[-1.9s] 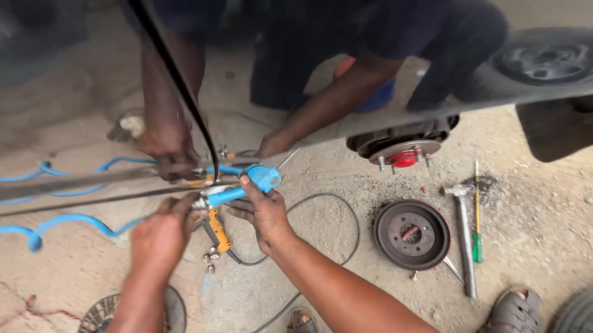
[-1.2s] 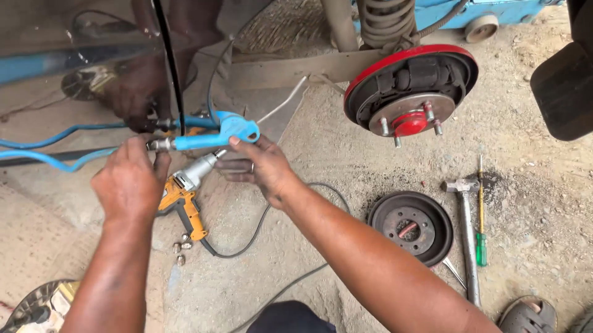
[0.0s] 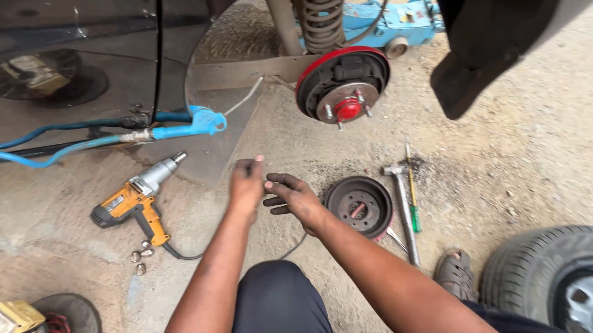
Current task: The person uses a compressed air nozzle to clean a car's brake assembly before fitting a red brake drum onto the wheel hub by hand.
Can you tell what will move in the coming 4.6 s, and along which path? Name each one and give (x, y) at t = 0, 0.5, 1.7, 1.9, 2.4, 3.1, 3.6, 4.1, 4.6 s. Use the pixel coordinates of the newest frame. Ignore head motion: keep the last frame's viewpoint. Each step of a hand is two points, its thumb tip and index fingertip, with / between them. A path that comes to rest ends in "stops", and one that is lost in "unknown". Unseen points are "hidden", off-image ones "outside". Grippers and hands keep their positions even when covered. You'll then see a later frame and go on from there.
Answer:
red brake drum: (358, 208) (358, 208) (358, 208) (363, 214) (356, 224) (381, 199) (396, 211) (402, 213) (405, 222)
small dark piece of sandpaper: hidden (401, 214) (418, 210) (434, 211) (442, 230) (411, 223) (390, 236) (388, 250) (403, 242)
left hand: (259, 160)/(259, 165) (410, 273)/(395, 260) (389, 260)/(367, 252) (354, 218)/(343, 229) (355, 246)/(349, 251) (377, 201)/(367, 189) (392, 202)/(382, 187) (397, 203)/(387, 186) (402, 214)/(393, 198)
right hand: (270, 185)/(267, 179) (399, 209)/(398, 206) (416, 208)/(415, 201) (436, 210)/(438, 199) (442, 227)/(441, 220) (407, 226)/(404, 222) (389, 245)/(386, 239) (395, 266)/(389, 249) (409, 264)/(396, 245)

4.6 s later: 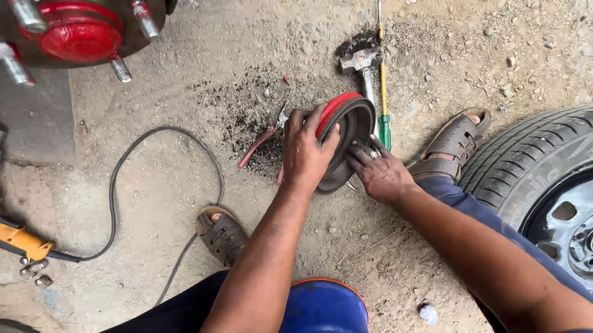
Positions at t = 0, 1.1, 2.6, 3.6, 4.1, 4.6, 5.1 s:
red brake drum: (344, 139) (349, 136) (351, 131) (347, 135) (350, 130) (346, 136) (337, 109)
small dark piece of sandpaper: (353, 151) (335, 186) hidden (344, 168) (348, 163) (351, 158) hidden
left hand: (336, 130)/(322, 104) (341, 123)/(327, 96) (349, 120)/(346, 90) (342, 119)/(337, 92) (344, 116)/(340, 86) (342, 126)/(336, 96) (345, 111)/(316, 86)
right hand: (361, 180)/(344, 158) (332, 207)/(329, 175) (324, 205)/(319, 171) (341, 197)/(336, 170) (332, 197)/(333, 173) (354, 193)/(344, 163) (312, 141)/(317, 139)

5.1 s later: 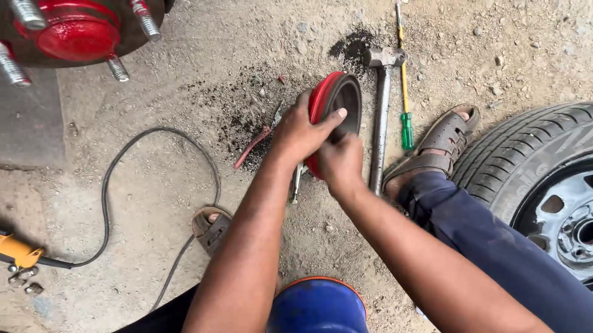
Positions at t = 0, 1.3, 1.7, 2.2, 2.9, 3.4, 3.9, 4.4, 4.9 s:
red brake drum: (334, 113) (348, 117) (347, 113) (349, 119) (351, 123) (347, 127) (344, 129) (347, 112) (346, 120)
left hand: (342, 115)/(312, 91) (341, 123)/(328, 88) (341, 123)/(327, 87) (337, 130)/(324, 96) (344, 128)/(329, 97) (344, 122)/(325, 95) (333, 112)/(319, 90) (343, 118)/(331, 88) (336, 120)/(324, 93)
right hand: (309, 144)/(314, 142) (327, 179)/(330, 151) (313, 181)/(313, 151) (341, 176)/(338, 151) (341, 193)/(335, 162) (320, 196)/(322, 178) (311, 196)/(312, 172) (321, 190)/(319, 159) (346, 173)/(333, 156)

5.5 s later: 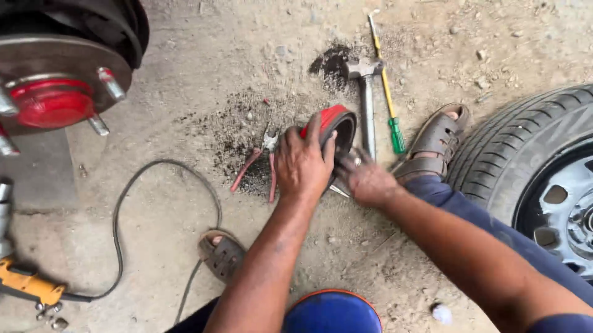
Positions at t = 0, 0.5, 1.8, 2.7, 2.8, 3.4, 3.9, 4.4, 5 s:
red brake drum: (336, 139) (329, 152) (238, 186) stops
small dark piece of sandpaper: hidden (360, 132) (187, 38) outside outside outside outside outside outside
left hand: (331, 139)/(316, 113) (311, 133)/(290, 123) (140, 246)/(134, 183) (117, 259)/(123, 176) (130, 254)/(142, 174) (135, 242)/(143, 174) (130, 225)/(127, 164) (123, 220)/(124, 155) (132, 214)/(131, 148)
right hand: (349, 192)/(337, 169) (352, 131)/(354, 126) (184, 38)/(185, 23) outside outside outside outside outside outside

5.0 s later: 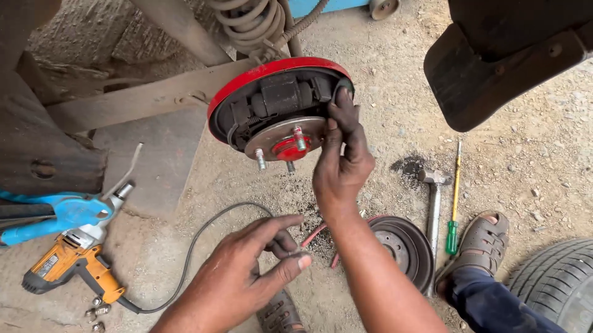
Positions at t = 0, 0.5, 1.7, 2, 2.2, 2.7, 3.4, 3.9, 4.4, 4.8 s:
small dark piece of sandpaper: (341, 93) (330, 90) (352, 111) (348, 100) (357, 98) (328, 101) (340, 102) (353, 109) (353, 109) (335, 95)
left hand: (304, 263)/(300, 214) (305, 265)/(303, 217) (305, 247)/(298, 210) (299, 242)/(292, 205) (285, 224)/(279, 196) (313, 45)/(300, 52) (287, 23)/(292, 43) (287, 23)/(289, 43) (284, 29)/(276, 49) (281, 25)/(279, 47)
right hand: (333, 125)/(331, 112) (327, 123)/(322, 113) (355, 111)/(351, 102) (343, 104)/(343, 100) (352, 97)/(346, 94) (322, 108)/(327, 103) (343, 114)/(339, 111) (353, 115)/(349, 112) (353, 103)/(346, 102) (332, 101)/(330, 97)

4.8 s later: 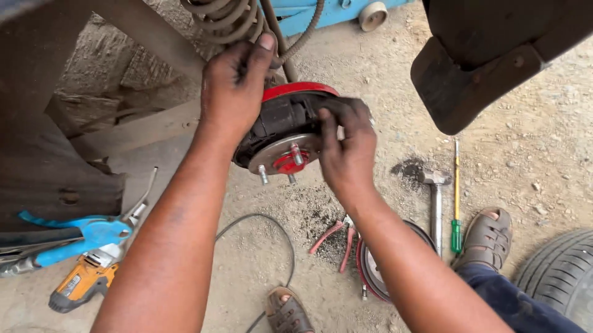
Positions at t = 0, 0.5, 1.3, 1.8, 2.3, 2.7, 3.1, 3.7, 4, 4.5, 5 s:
small dark piece of sandpaper: (329, 105) (344, 120) (339, 135) (337, 151) (347, 146) (348, 111) (346, 117) (329, 114) (321, 115) (330, 112) (291, 202)
left hand: (272, 44)/(272, 64) (271, 40)/(270, 58) (265, 46)/(270, 59) (272, 47)/(275, 58) (274, 46)/(272, 51) (274, 47)/(265, 69) (277, 50)/(269, 65) (278, 51)/(269, 73) (271, 46)/(265, 66) (249, 48)/(251, 54) (283, 213)/(267, 199)
right hand: (326, 112)/(324, 108) (347, 128)/(341, 123) (341, 137)/(333, 132) (339, 143)/(323, 139) (346, 137)/(339, 134) (351, 121)/(347, 120) (345, 112)/(338, 109) (331, 128)/(329, 125) (325, 130)/(326, 128) (336, 128)/(336, 123) (312, 196)/(301, 197)

